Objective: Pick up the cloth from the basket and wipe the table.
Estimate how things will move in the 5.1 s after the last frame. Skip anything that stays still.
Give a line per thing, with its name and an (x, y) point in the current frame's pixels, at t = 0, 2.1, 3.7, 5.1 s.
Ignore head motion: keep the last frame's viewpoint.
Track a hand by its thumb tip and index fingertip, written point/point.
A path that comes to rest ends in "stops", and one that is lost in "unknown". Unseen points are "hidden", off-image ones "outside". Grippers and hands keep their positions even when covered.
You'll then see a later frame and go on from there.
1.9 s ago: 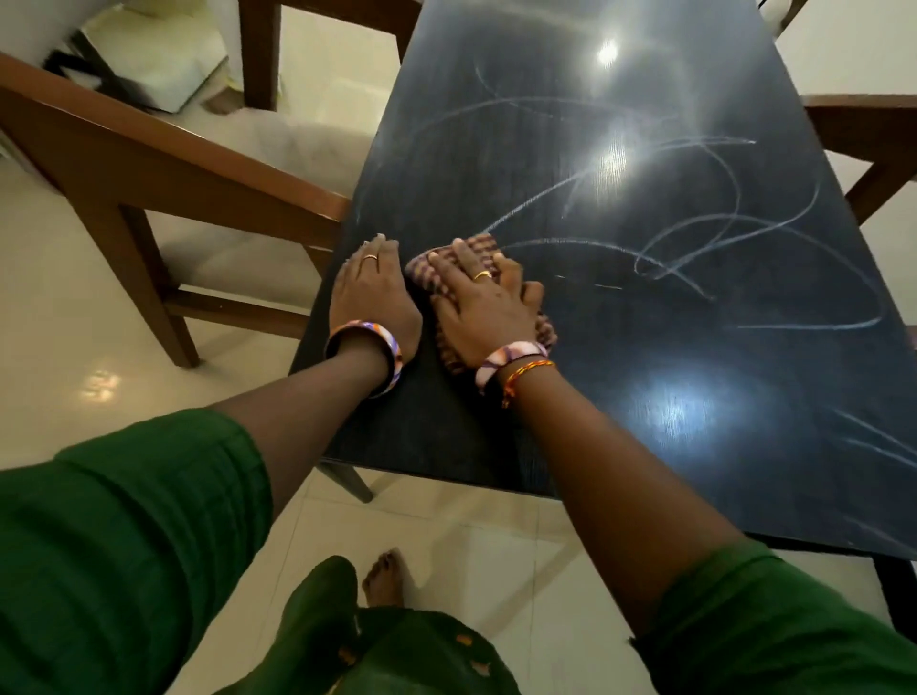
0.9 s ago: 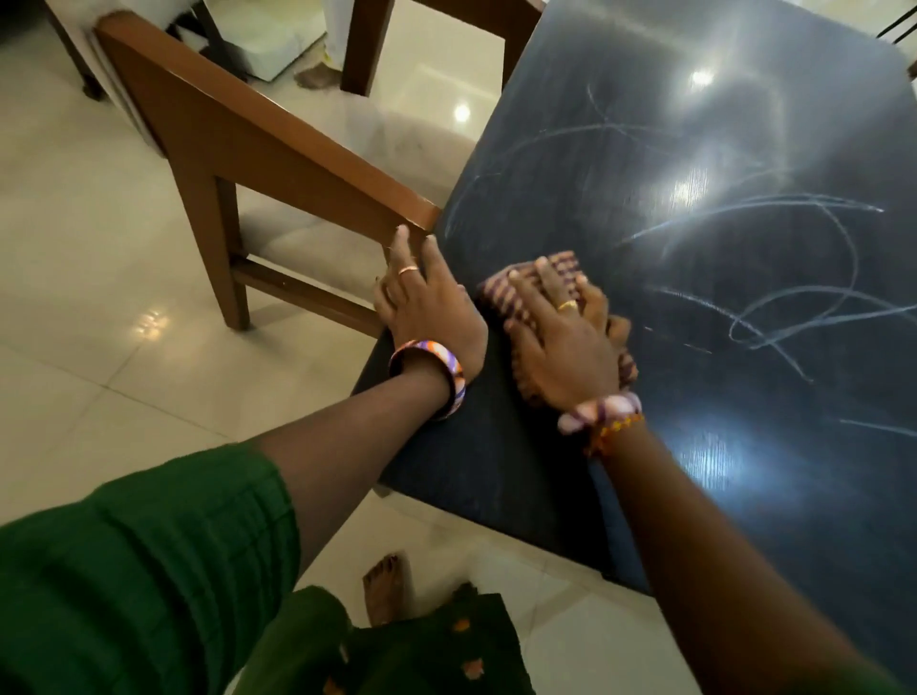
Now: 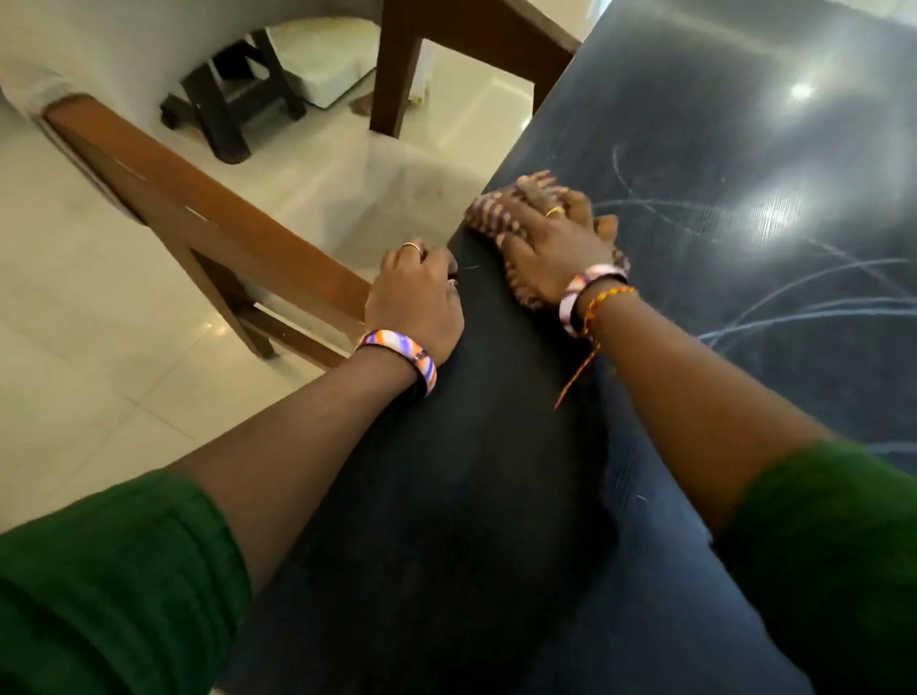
red checkered cloth: (533, 229) (708, 322) outside (665, 407)
left hand: (448, 275)/(447, 259) (650, 234)/(657, 192) (681, 235)/(684, 200) (574, 286)/(586, 245)
right hand: (518, 225)/(515, 187) (732, 313)/(756, 279) (906, 335)/(914, 301) (627, 382)/(659, 333)

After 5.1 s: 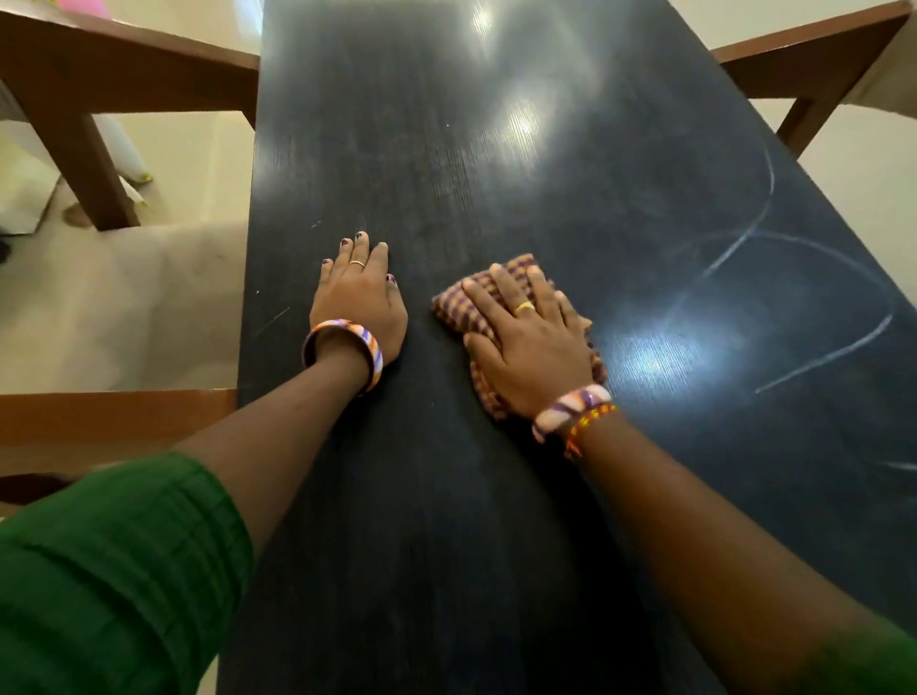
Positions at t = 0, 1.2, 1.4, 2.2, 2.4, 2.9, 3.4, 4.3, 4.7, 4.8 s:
red checkered cloth: (509, 327) (503, 371) (514, 252) (573, 318) (598, 445) (660, 392) (680, 371) (856, 594) outside (907, 599)
left hand: (382, 274)/(372, 234) (342, 274)/(355, 246) (219, 294)/(218, 269) (386, 384)/(369, 330) (494, 384)/(482, 318) (568, 356)/(552, 303) (552, 357)/(541, 319) (731, 503)/(695, 448) stops
right hand: (469, 326)/(470, 272) (466, 382)/(449, 316) (476, 253)/(488, 206) (537, 321)/(549, 268) (550, 467)/(541, 389) (623, 397)/(629, 333) (640, 373)/(643, 314) (844, 649)/(820, 560) outside (870, 637)/(864, 558)

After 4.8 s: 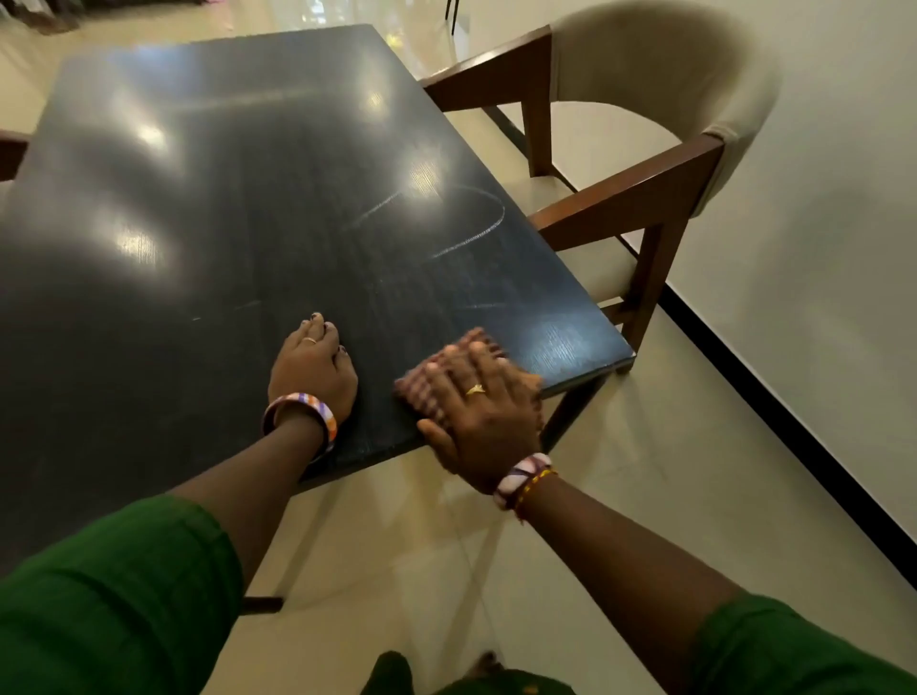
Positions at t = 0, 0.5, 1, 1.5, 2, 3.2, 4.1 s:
red checkered cloth: (461, 384) (565, 345) (583, 349) (455, 380) (434, 366) (439, 362) (500, 231)
left hand: (336, 346)/(322, 316) (339, 346)/(322, 317) (337, 346)/(322, 316) (337, 347)/(321, 317) (339, 345)/(321, 313) (333, 340)/(318, 310) (331, 225)/(309, 206)
right hand: (425, 411)/(441, 367) (506, 374)/(525, 337) (562, 388)/(566, 327) (437, 405)/(444, 344) (394, 359)/(391, 322) (393, 358)/(390, 319) (479, 222)/(488, 197)

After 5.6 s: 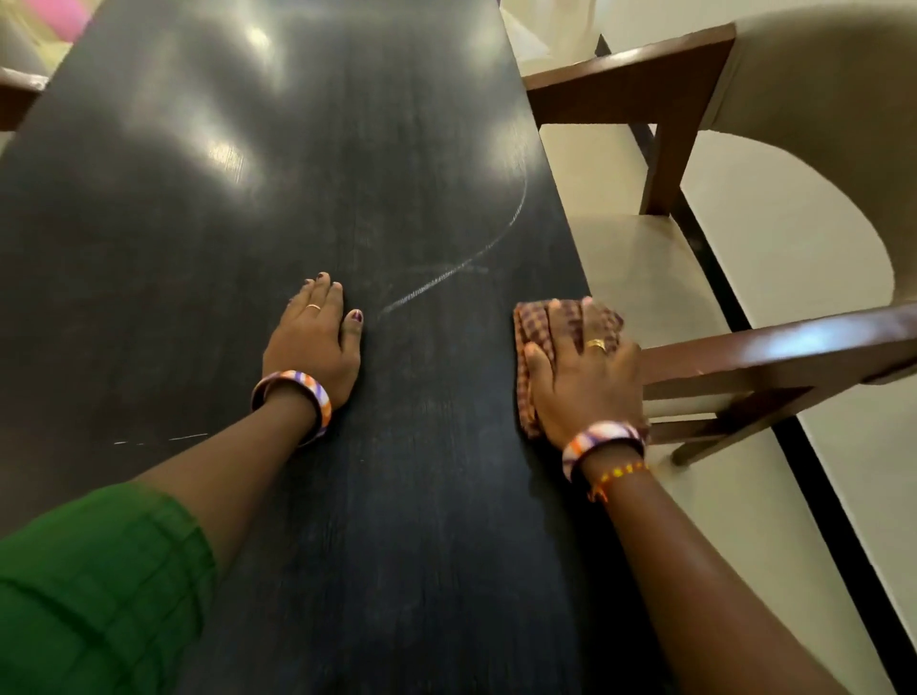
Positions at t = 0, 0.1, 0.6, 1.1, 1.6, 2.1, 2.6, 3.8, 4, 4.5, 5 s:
red checkered cloth: (570, 361) (572, 379) (524, 200) (517, 166) (504, 229) (496, 292) (422, 295) (513, 153) (520, 155) (567, 337) (648, 632)
left hand: (350, 312)/(328, 279) (352, 311)/(330, 279) (351, 309)/(330, 273) (350, 312)/(328, 280) (299, 321)/(264, 287) (280, 323)/(268, 281) (195, 282)/(180, 252) (407, 235)/(391, 199) (463, 237)/(448, 197) (522, 380)/(512, 323) (491, 680)/(487, 581)
right hand: (534, 345)/(558, 300) (529, 349)/(553, 300) (495, 188)/(505, 158) (479, 162)/(492, 135) (466, 216)/(471, 180) (455, 274)/(455, 233) (385, 289)/(386, 245) (488, 144)/(502, 120) (507, 137)/(529, 117) (551, 336)/(569, 289) (613, 625)/(638, 542)

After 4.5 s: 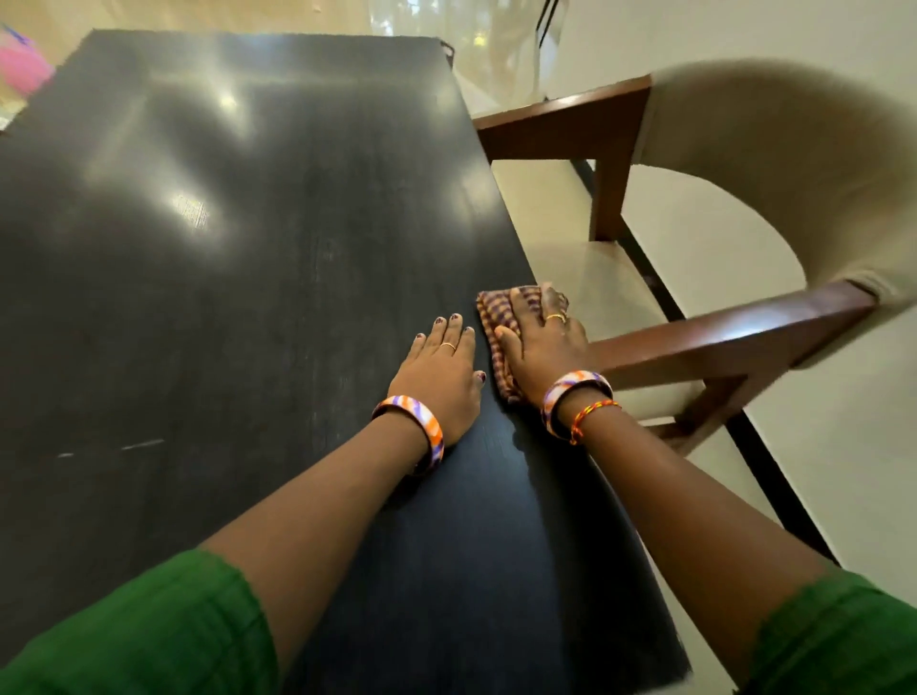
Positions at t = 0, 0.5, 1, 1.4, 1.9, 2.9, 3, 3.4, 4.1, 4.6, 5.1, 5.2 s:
red checkered cloth: (521, 337) (614, 608) outside outside outside (114, 297) (146, 331) (243, 613) outside outside outside outside
left hand: (480, 376)/(469, 325) (459, 670)/(451, 568) outside outside outside outside outside outside outside outside outside outside
right hand: (506, 335)/(520, 293) (579, 602)/(598, 518) outside/(316, 694) outside outside (56, 286)/(112, 249) (101, 319)/(161, 281) (188, 589)/(262, 515) outside outside outside outside

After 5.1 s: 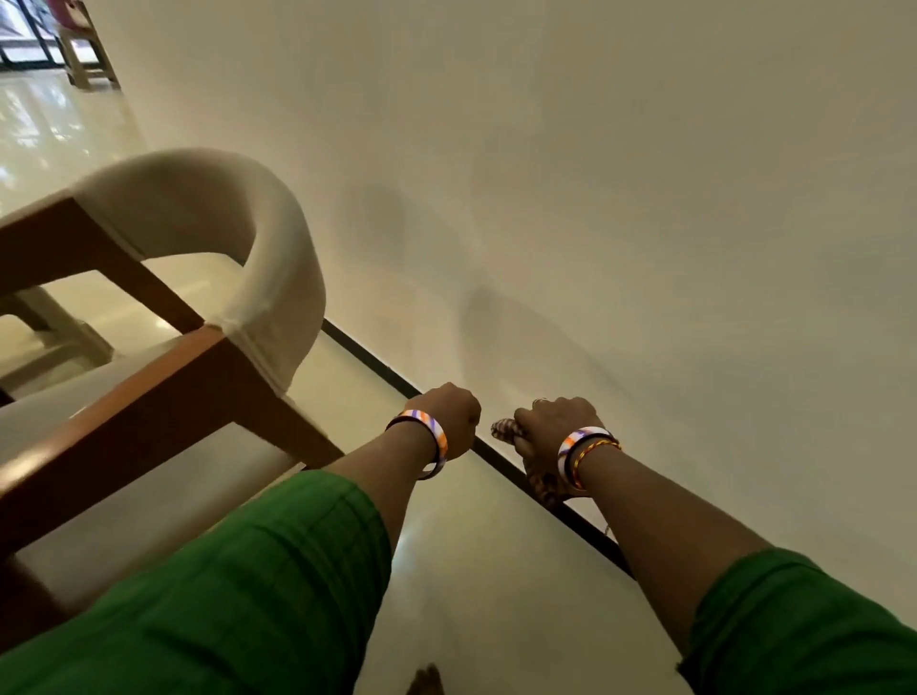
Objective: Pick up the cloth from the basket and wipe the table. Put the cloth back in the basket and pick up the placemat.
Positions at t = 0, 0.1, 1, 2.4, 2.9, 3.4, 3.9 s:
red checkered cloth: (533, 451) (519, 418) (398, 231) (81, 148) outside outside outside
left hand: (468, 416)/(469, 418) (463, 377)/(463, 381) (371, 220)/(364, 227) (43, 117)/(39, 147) outside outside outside
right hand: (510, 427)/(525, 418) (495, 390)/(508, 384) (382, 219)/(385, 220) (24, 125)/(33, 141) outside outside outside

